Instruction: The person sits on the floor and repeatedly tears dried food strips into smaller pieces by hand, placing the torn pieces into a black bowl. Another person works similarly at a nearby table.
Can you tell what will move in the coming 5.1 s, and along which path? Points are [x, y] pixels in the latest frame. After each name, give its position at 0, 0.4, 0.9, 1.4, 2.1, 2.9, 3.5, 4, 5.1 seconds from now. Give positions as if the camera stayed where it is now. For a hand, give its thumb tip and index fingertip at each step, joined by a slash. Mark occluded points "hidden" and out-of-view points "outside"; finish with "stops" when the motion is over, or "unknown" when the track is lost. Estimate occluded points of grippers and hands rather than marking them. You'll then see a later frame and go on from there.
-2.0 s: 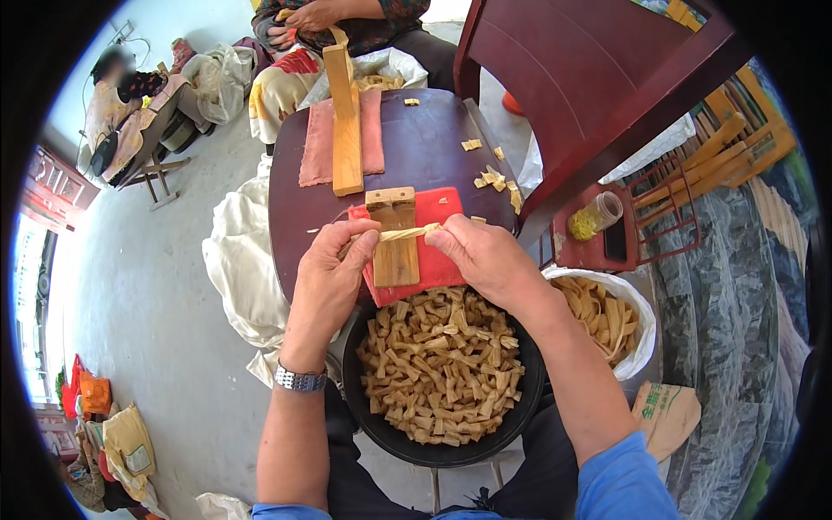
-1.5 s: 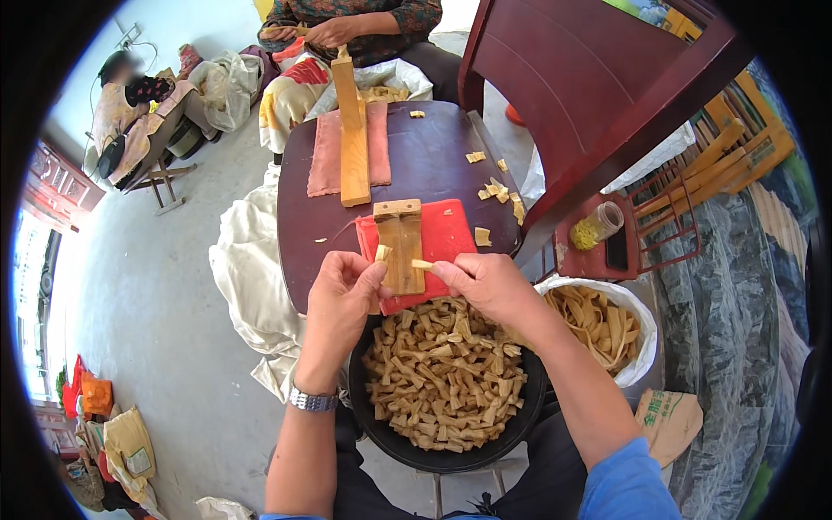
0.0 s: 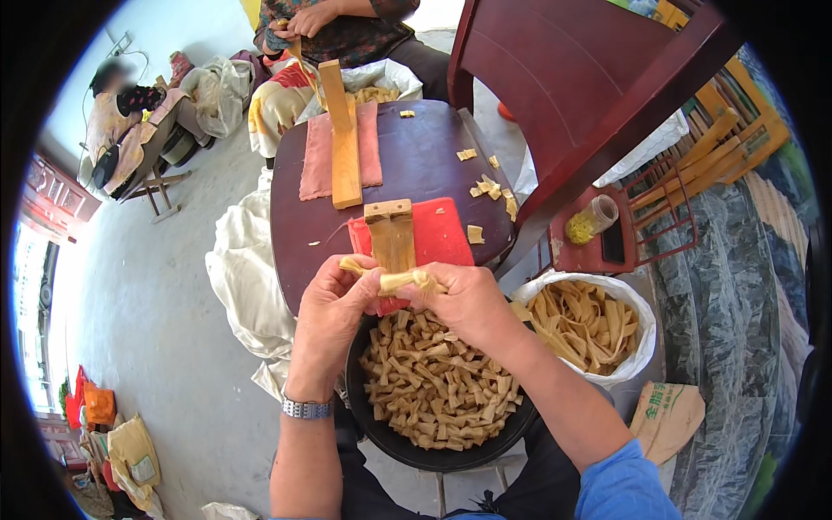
long dried tofu skin strip: [419, 278] [429, 243] [417, 237] [438, 241] [476, 211] [458, 189] [421, 327] [417, 335] [422, 305]
short knotted tofu skin piece: [354, 265] [367, 252] [371, 259] [387, 294] hidden hidden hidden hidden hidden
left hand: [375, 270]/[376, 269] [367, 248]/[364, 244] [377, 256]/[372, 252] [394, 288]/[386, 290] [446, 350]/[440, 347] [420, 340]/[421, 338] [430, 333]/[427, 317] [399, 331]/[413, 333] [437, 353]/[443, 328]
right hand: [406, 285]/[406, 279] [412, 264]/[415, 243] [409, 259]/[417, 258] [430, 258]/[452, 256] [471, 221]/[482, 230] [451, 201]/[464, 214] [446, 343]/[452, 331] [421, 346]/[448, 332] [439, 335]/[420, 300]

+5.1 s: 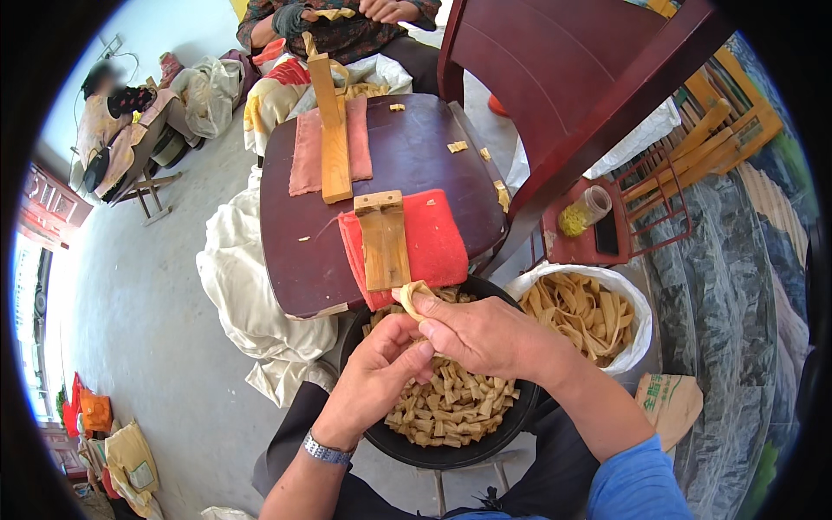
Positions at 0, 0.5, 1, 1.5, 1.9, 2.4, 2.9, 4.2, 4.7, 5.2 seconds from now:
long dried tofu skin strip: [413, 299] [395, 309] [407, 317] [432, 324] [450, 374] [431, 362] [433, 435] hidden [524, 333] [426, 328]
left hand: [430, 348]/[435, 322] [394, 313]/[411, 301] [410, 337]/[407, 312] [428, 359]/[430, 329] [430, 398]/[416, 393] [418, 376]/[411, 378] [427, 453]/[433, 443] [399, 311]/[407, 312] [406, 350]/[417, 366] [355, 337]/[368, 331]
right hand: [432, 329]/[412, 294] [418, 331]/[412, 282] [424, 335]/[423, 317] [432, 322]/[440, 313] [462, 380]/[459, 376] [447, 359]/[440, 339] [449, 448]/[467, 438] [406, 337]/[423, 320] [415, 366]/[439, 351] [484, 310]/[498, 342]

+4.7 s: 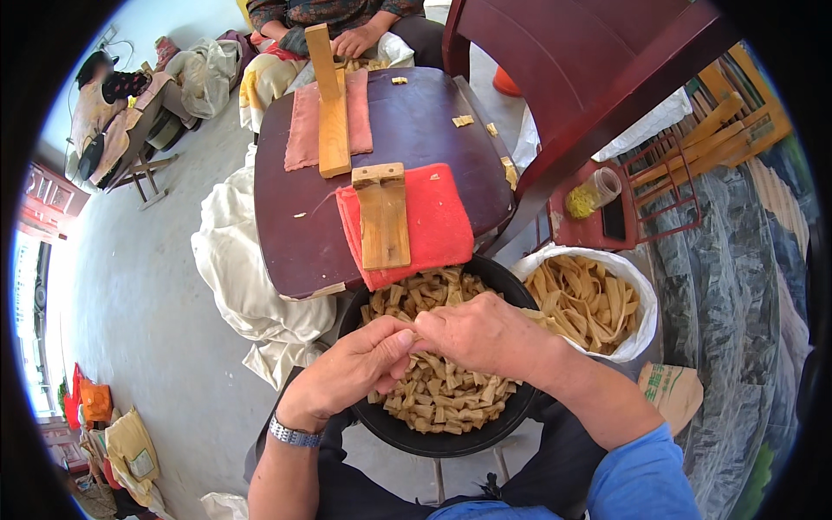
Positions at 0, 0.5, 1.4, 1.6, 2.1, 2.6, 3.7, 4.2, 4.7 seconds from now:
long dried tofu skin strip: [533, 316] [429, 309] [418, 325] [422, 316] [430, 322] [460, 374] [437, 427] [416, 229] [416, 246]
left hand: [408, 332]/[419, 349] [352, 318]/[367, 311] [413, 330]/[434, 321] [425, 337]/[430, 310] [419, 346]/[420, 332] [451, 397]/[442, 388] [427, 444]/[423, 438] [364, 236]/[373, 232] [362, 252]/[356, 262]
right hand: [416, 350]/[443, 333] [493, 290]/[506, 326] [430, 328]/[426, 311] [436, 326]/[435, 311] [432, 324]/[445, 312] [464, 394]/[461, 378] [459, 434]/[470, 426] [435, 239]/[444, 235] [424, 251]/[453, 261]

